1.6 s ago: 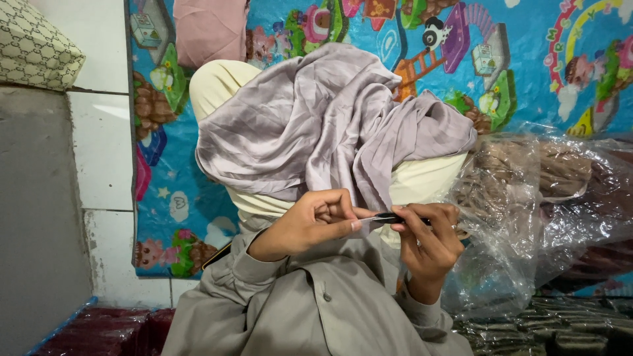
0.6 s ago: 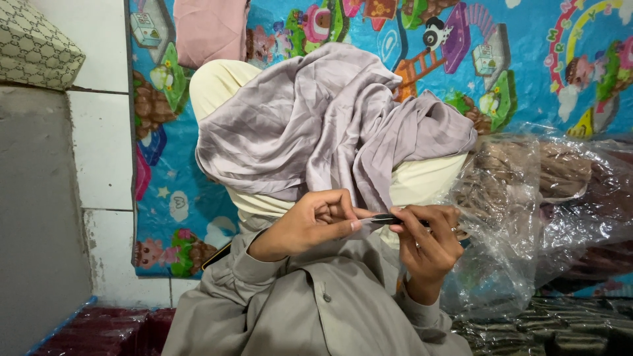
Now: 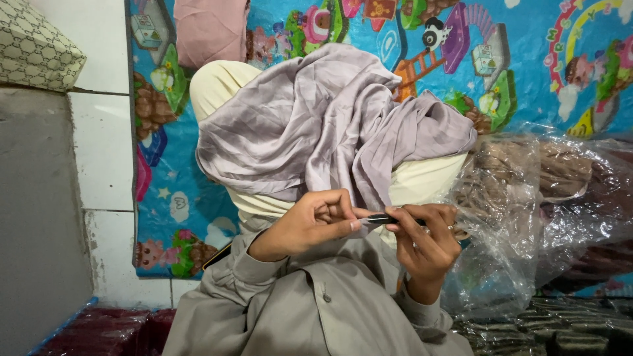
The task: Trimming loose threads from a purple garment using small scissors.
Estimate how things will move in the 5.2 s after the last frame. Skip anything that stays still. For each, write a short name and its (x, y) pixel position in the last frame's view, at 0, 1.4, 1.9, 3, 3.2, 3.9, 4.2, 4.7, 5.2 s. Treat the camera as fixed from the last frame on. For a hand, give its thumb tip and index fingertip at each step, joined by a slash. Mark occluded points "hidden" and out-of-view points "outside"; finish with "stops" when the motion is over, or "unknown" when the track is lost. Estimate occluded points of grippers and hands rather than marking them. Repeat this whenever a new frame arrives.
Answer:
small black thread scissors: (388, 220) (423, 239) (428, 214) (425, 239) (427, 238) (425, 230) (421, 219) (401, 228) (399, 224)
left hand: (359, 224)/(355, 222) (359, 222)/(354, 223) (360, 227)/(359, 223) (358, 227)/(346, 211) (373, 243)/(381, 233) (368, 229)/(367, 234) (369, 224)/(374, 226) stops
right hand: (384, 217)/(386, 208) (377, 232)/(381, 214) (406, 197)/(398, 209) (394, 237)/(398, 230) (394, 233)/(396, 225) (394, 230)/(397, 228) (389, 221)/(406, 200) (388, 230)/(402, 212) (390, 225)/(397, 212)

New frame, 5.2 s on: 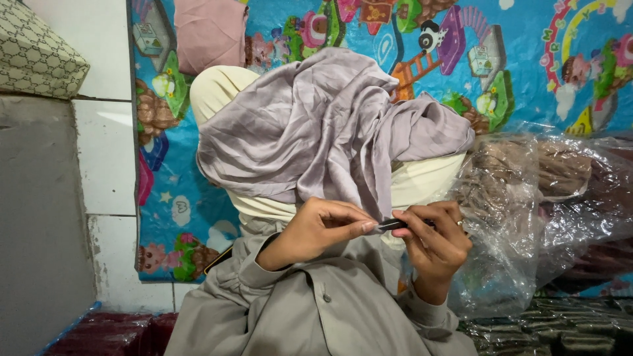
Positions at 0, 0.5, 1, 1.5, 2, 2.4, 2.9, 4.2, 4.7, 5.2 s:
small black thread scissors: (398, 224) (399, 224) (394, 222) (394, 221) (394, 221) (395, 222) (393, 224) (419, 211) (420, 218) (436, 191)
left hand: (369, 229)/(375, 230) (369, 225)/(374, 226) (365, 224)/(372, 225) (365, 225)/(373, 225) (367, 226)/(375, 228) (365, 228)/(373, 228) (362, 229)/(371, 225) (360, 222)/(362, 224) stops
right hand: (389, 226)/(395, 213) (397, 230)/(389, 206) (384, 227)/(388, 210) (388, 225)/(390, 208) (388, 227)/(389, 211) (385, 225)/(388, 212) (382, 225)/(391, 212) (367, 225)/(406, 221) (364, 229)/(408, 232) (396, 184)/(419, 200)

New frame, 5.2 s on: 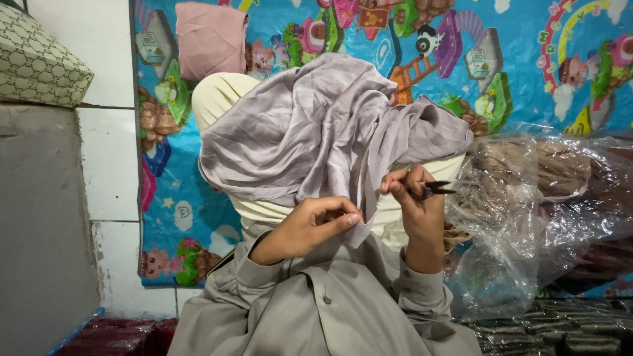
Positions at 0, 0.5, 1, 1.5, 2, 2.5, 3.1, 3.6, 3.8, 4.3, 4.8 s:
small black thread scissors: (433, 188) (435, 201) (447, 220) (406, 215) (400, 213) (398, 211) (396, 211) (394, 211) (392, 210) (398, 211) (390, 209)
left hand: (353, 218)/(358, 225) (341, 200)/(342, 213) (340, 206)/(345, 218) (339, 199)/(341, 210) (339, 196)/(343, 207) (340, 194)/(344, 203) (341, 196)/(345, 206) (342, 198)/(344, 209) (343, 199)/(344, 210) (341, 199)/(343, 210) (343, 201)/(349, 210)
right hand: (393, 182)/(417, 197) (387, 220)/(417, 213) (414, 229)/(426, 224) (393, 221)/(399, 198) (390, 219)/(395, 201) (390, 217)/(393, 198) (390, 215)/(393, 198) (388, 212)/(389, 201) (386, 212)/(388, 200) (392, 214)/(396, 198) (384, 212)/(387, 199)

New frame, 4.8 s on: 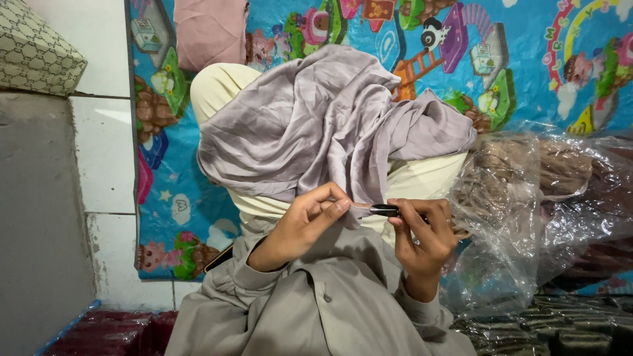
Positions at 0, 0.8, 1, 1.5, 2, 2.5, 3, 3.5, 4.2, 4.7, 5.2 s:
left hand: (345, 202)/(351, 210) (347, 202)/(355, 209) (348, 200)/(355, 207) (348, 198)/(357, 205) (344, 201)/(352, 207) (345, 202)/(353, 208) (346, 201)/(354, 208) (347, 201)/(355, 209) (362, 209)/(359, 211) stops

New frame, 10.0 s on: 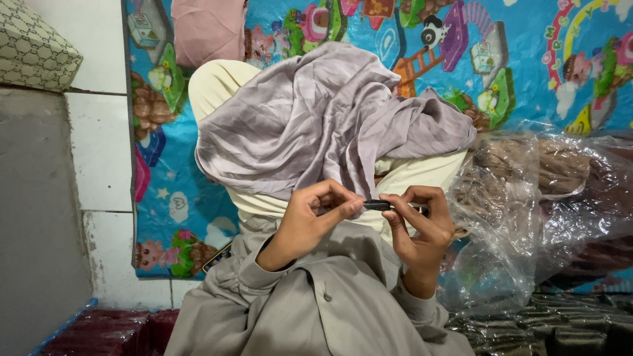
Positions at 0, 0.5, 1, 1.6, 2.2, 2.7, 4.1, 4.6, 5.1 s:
small black thread scissors: (387, 206) (391, 203) (383, 207) (382, 208) (407, 221) (436, 180) (383, 212) (392, 210) (384, 213)
right hand: (382, 205)/(382, 195) (388, 203)/(388, 189) (378, 209)/(378, 193) (377, 209)/(377, 197) (358, 219)/(365, 208) (422, 175)/(413, 194) (376, 221)/(385, 201) (382, 217)/(393, 195) (378, 218)/(385, 203)

